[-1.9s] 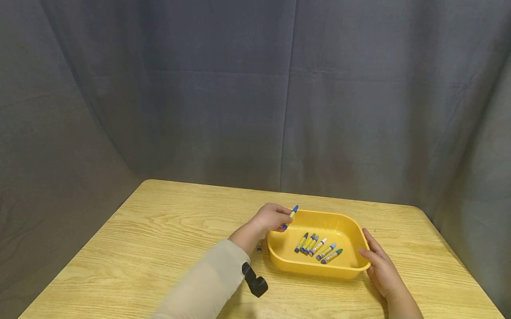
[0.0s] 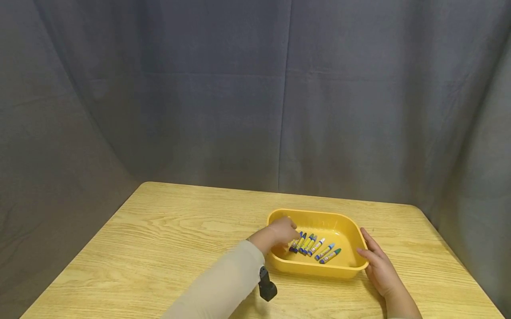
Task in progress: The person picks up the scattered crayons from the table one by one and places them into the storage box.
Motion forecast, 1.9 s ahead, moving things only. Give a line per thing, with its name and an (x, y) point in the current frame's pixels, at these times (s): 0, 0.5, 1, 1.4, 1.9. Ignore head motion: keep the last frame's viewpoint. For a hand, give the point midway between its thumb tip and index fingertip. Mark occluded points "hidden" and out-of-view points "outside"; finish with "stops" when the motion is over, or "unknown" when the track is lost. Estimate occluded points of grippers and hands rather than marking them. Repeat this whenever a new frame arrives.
left hand: (294, 231) (264, 213) (260, 234) (259, 234) unknown

